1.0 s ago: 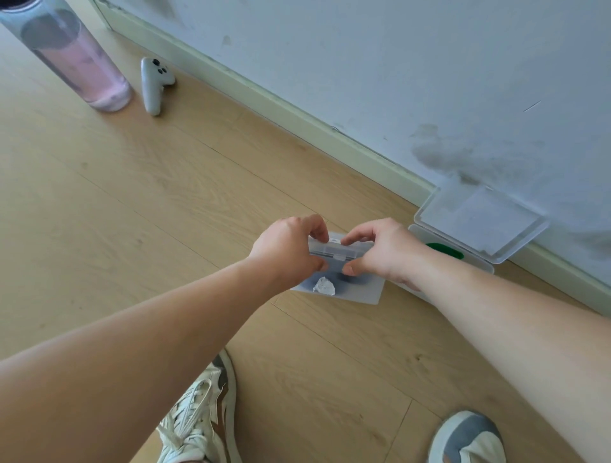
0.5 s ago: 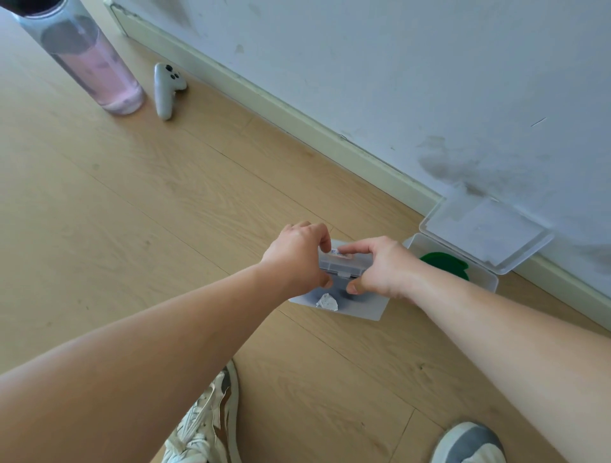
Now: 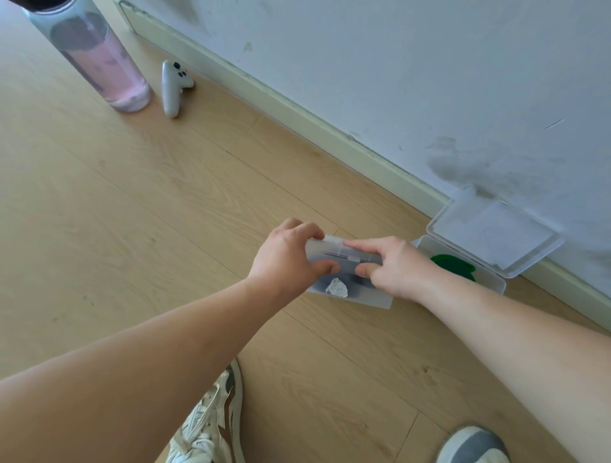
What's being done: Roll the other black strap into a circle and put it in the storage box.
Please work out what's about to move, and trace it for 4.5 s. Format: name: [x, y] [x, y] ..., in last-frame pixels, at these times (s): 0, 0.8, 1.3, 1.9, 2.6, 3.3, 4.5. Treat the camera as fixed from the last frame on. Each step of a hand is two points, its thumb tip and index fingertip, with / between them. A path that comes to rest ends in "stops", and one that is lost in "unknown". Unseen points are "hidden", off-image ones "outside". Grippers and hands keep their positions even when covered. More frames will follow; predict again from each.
translucent plastic box with black strap inside: [346, 274] [340, 273] [359, 276] [366, 274] [371, 276] [362, 275] [338, 265]
left hand: [336, 263]/[324, 238] [317, 249]/[322, 233] [346, 277]/[351, 246] [343, 274]/[347, 251] [345, 281]/[359, 251] [345, 279]/[360, 254] [317, 253]/[314, 236]
right hand: [356, 264]/[340, 238] [356, 260]/[346, 238] [379, 282]/[370, 253] [391, 274]/[382, 251] [391, 276]/[381, 255] [360, 275]/[352, 253] [355, 261]/[355, 245]

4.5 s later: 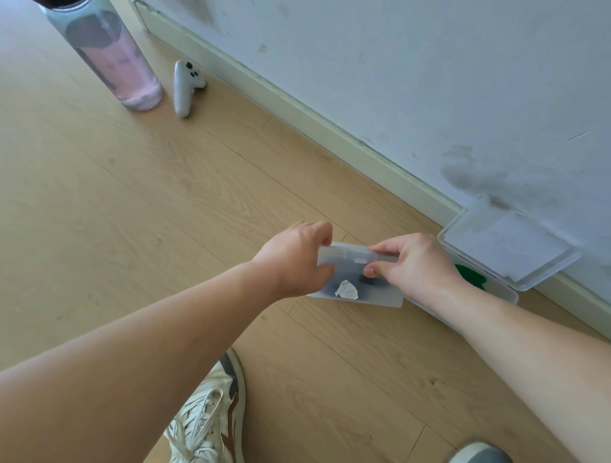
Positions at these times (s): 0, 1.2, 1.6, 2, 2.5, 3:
translucent plastic box with black strap inside: [353, 275] [371, 220] [394, 192] [442, 194] stops
translucent plastic box with green strap inside: [474, 277] [474, 277] [474, 277] [506, 285] [486, 291] [480, 264]
left hand: [327, 260]/[323, 242] [345, 229]/[351, 229] [362, 203]/[368, 205] [452, 216]/[456, 187] [450, 251]/[462, 243] [412, 261]/[429, 260]
right hand: [365, 269]/[365, 252] [370, 255]/[363, 231] [397, 226]/[400, 204] [500, 239]/[510, 202] [465, 285]/[461, 287] [442, 280]/[446, 256]

